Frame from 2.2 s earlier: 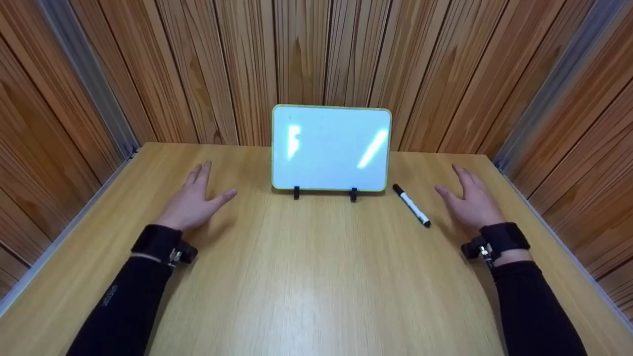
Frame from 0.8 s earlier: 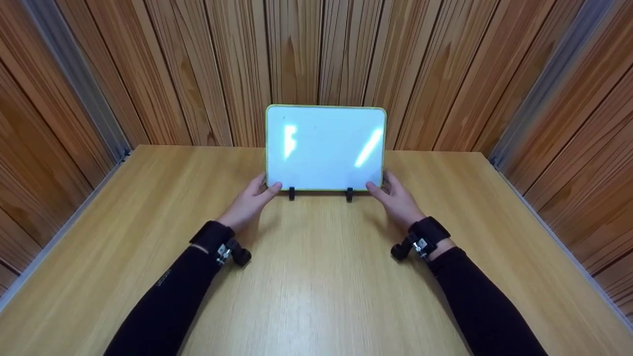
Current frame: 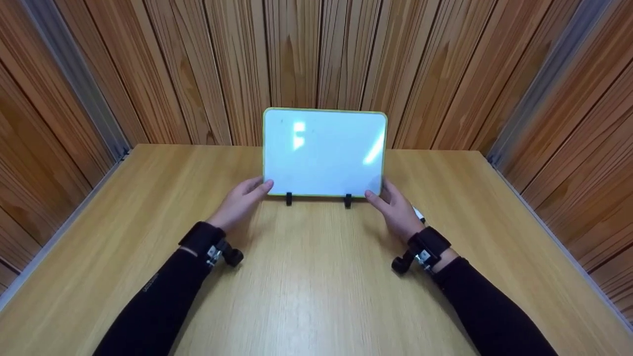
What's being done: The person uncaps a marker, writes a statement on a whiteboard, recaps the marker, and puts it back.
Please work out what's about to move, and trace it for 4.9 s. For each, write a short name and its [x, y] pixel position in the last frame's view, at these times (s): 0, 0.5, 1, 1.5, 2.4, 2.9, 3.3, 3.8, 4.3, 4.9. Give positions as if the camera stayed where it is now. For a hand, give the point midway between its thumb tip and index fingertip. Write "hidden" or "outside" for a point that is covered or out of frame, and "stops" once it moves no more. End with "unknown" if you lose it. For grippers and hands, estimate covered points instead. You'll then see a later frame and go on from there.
green-framed whiteboard: [324, 153] [325, 164] [325, 176] [325, 186] [324, 200] [322, 210] [324, 220] stops
left hand: [270, 181] [266, 192] [265, 210] [262, 222] [256, 232] [256, 242] [254, 252] stops
right hand: [381, 184] [385, 198] [388, 213] [394, 227] [394, 231] [396, 239] [399, 248] [403, 249] [421, 227] [418, 206]

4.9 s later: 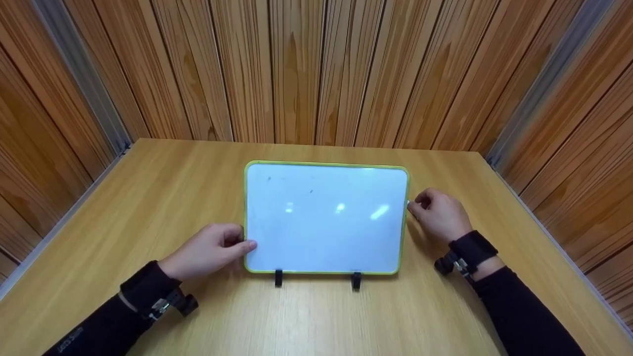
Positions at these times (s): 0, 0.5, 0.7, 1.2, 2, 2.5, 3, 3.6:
white marker pen: [410, 205] [410, 205] [410, 206] [413, 209] [419, 169] [426, 155] [410, 157] [368, 174]
black marker cap: hidden hidden hidden hidden [409, 151] [418, 133] [396, 132] [348, 151]
left hand: [254, 249] [254, 249] [254, 250] [255, 249] [254, 250] [253, 246] [246, 203] [256, 180]
right hand: [418, 204] [417, 207] [417, 209] [420, 215] [430, 182] [431, 170] [416, 172] [377, 186]

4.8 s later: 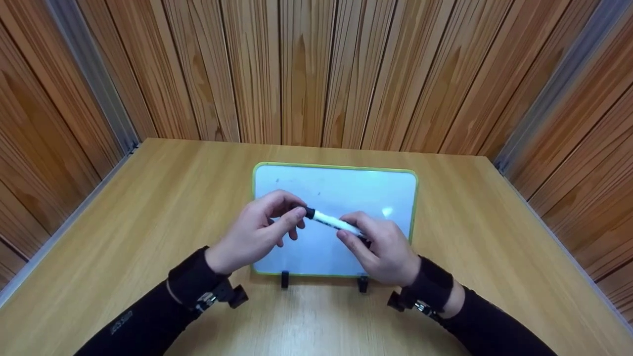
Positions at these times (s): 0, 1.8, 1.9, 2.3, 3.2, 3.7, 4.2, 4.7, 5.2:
white marker pen: [333, 222] [342, 212] [370, 197] [370, 195] [361, 203] [346, 209] [332, 219] [321, 226] [314, 230]
black marker cap: [309, 213] hidden [228, 174] [226, 174] [218, 190] [210, 200] [199, 204] [193, 206] [193, 210]
right hand: [342, 232] [366, 217] [374, 213] [381, 210] [372, 216] [356, 221] [341, 228] [330, 236] [322, 239]

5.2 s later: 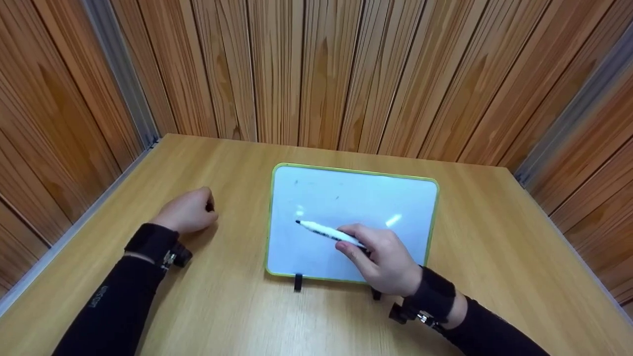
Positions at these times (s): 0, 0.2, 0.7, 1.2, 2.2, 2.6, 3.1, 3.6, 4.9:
white marker pen: [331, 233] [331, 235] [332, 237] [336, 238] [329, 239] [329, 243] [341, 245] [347, 246] [352, 224]
left hand: [218, 213] [218, 213] [237, 195] [261, 192] [303, 223] [310, 239] [320, 245] [324, 246] [293, 201]
right hand: [339, 243] [338, 243] [335, 242] [338, 241] [332, 242] [331, 245] [336, 245] [335, 246] [339, 225]

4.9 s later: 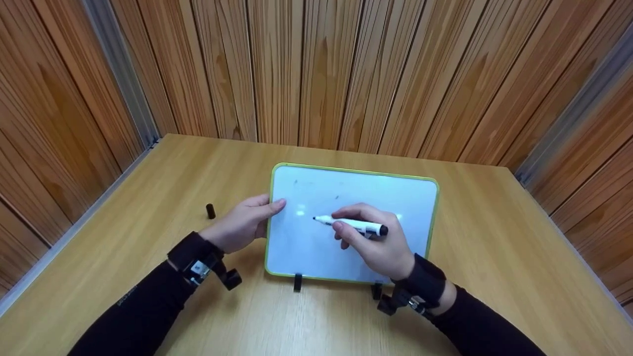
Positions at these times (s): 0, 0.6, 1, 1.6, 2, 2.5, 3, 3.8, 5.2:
green-framed whiteboard: [351, 224] [351, 225] [353, 223] [370, 216] stops
white marker pen: [352, 224] [354, 222] [354, 220] [356, 216] [351, 215] [345, 216] [346, 215] [344, 223] [340, 242]
left hand: [293, 201] [296, 215] [298, 212] [315, 208] stops
right hand: [339, 225] [340, 222] [341, 220] [344, 214] [342, 212] [336, 214] [337, 212] [335, 220] [329, 242]

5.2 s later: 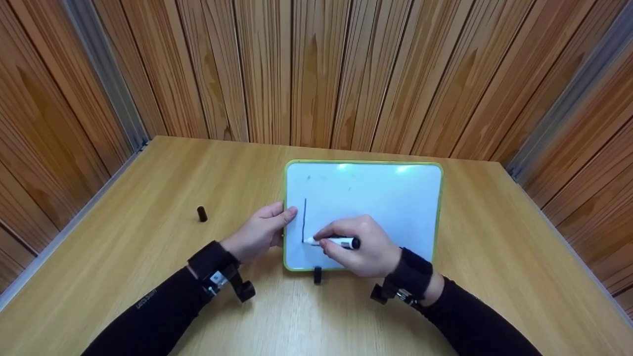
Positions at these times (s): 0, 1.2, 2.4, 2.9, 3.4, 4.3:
white marker pen: [333, 242] [337, 229] [344, 227] [349, 225] [352, 224] [355, 220]
right hand: [321, 242] [325, 227] [334, 224] [339, 222] [342, 222] [345, 215]

